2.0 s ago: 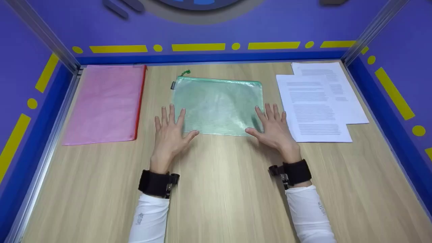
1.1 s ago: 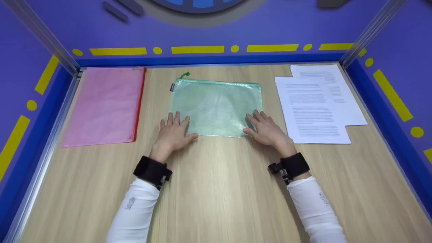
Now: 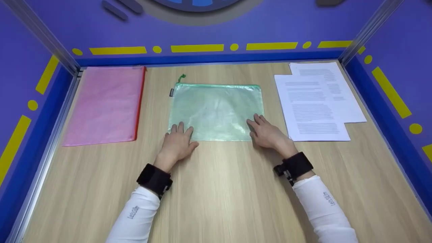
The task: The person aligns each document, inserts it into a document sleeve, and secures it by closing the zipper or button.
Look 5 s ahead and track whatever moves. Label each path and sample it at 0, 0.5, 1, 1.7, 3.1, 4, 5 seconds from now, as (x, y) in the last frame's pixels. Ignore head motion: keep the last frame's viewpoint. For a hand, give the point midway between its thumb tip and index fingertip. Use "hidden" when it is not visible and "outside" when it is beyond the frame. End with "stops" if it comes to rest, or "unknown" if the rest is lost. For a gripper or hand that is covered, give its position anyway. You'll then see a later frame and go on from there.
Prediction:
green mesh zipper sleeve: (217, 112) (218, 120) (217, 120) (221, 129) stops
left hand: (197, 138) (199, 144) (196, 128) (197, 137) (197, 140) (191, 131) (177, 108)
right hand: (252, 129) (253, 133) (248, 123) (249, 132) (258, 111) (258, 116) (257, 112)

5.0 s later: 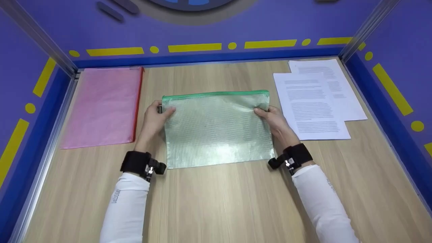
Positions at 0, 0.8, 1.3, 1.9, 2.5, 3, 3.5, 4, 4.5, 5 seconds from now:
green mesh zipper sleeve: (218, 128) (213, 124) (209, 114) (216, 118) stops
left hand: (175, 109) (178, 108) (182, 101) (203, 106) (212, 115) (214, 118) (211, 117) stops
right hand: (256, 112) (257, 108) (243, 113) (232, 120) (221, 126) (212, 132) (216, 133) (218, 127) (225, 118) (228, 112)

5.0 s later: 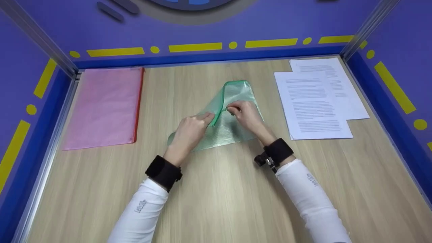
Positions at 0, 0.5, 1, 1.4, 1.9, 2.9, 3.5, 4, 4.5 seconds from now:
green mesh zipper sleeve: (221, 117) (221, 118) (221, 119) (222, 121) (223, 123) (225, 125) (226, 129) (226, 132) (225, 133)
left hand: (212, 121) (210, 121) (209, 120) (207, 120) (204, 120) (202, 119) (196, 120) (191, 119) (188, 118)
right hand: (230, 112) (232, 108) (232, 107) (236, 104) (240, 101) (251, 98) (264, 98) (272, 99) (277, 98)

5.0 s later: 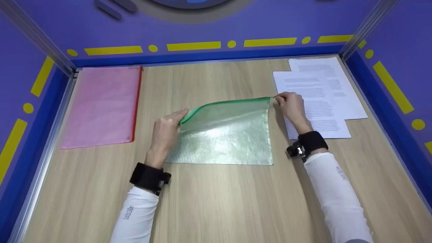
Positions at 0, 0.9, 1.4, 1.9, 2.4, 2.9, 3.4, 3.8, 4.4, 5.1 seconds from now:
green mesh zipper sleeve: hidden (223, 132) (223, 135) (218, 115) (220, 95) (220, 102) (211, 103) (208, 110) (205, 113) (204, 113)

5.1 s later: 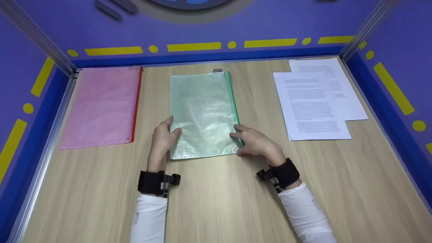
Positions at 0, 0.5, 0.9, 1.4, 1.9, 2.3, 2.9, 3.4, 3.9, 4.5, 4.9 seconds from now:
green mesh zipper sleeve: (204, 113) (202, 109) (201, 106) (194, 104) (192, 103) (193, 106) stops
white printed document: (311, 105) (311, 105) (311, 105) (311, 105) (311, 104) (300, 106) (273, 106) (266, 106) stops
left hand: (179, 124) (191, 129) (204, 141) (198, 138) (196, 137) (195, 138) (201, 136) (241, 136) (255, 142) stops
right hand: (237, 146) (232, 143) (229, 141) (263, 123) (290, 120) (279, 122) (253, 127) (261, 121) (284, 119) (293, 111) (301, 108)

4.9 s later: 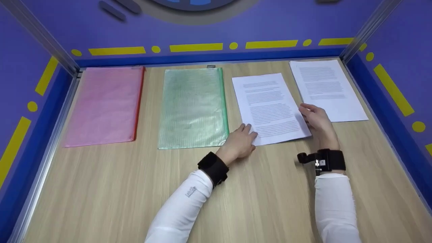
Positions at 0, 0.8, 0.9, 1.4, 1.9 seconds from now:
white printed document: (270, 108) (270, 106) (270, 105) (273, 101) (265, 93)
left hand: (258, 142) (258, 142) (257, 142) (250, 130) (227, 115)
right hand: (302, 108) (294, 111) (294, 111) (298, 112) (291, 106)

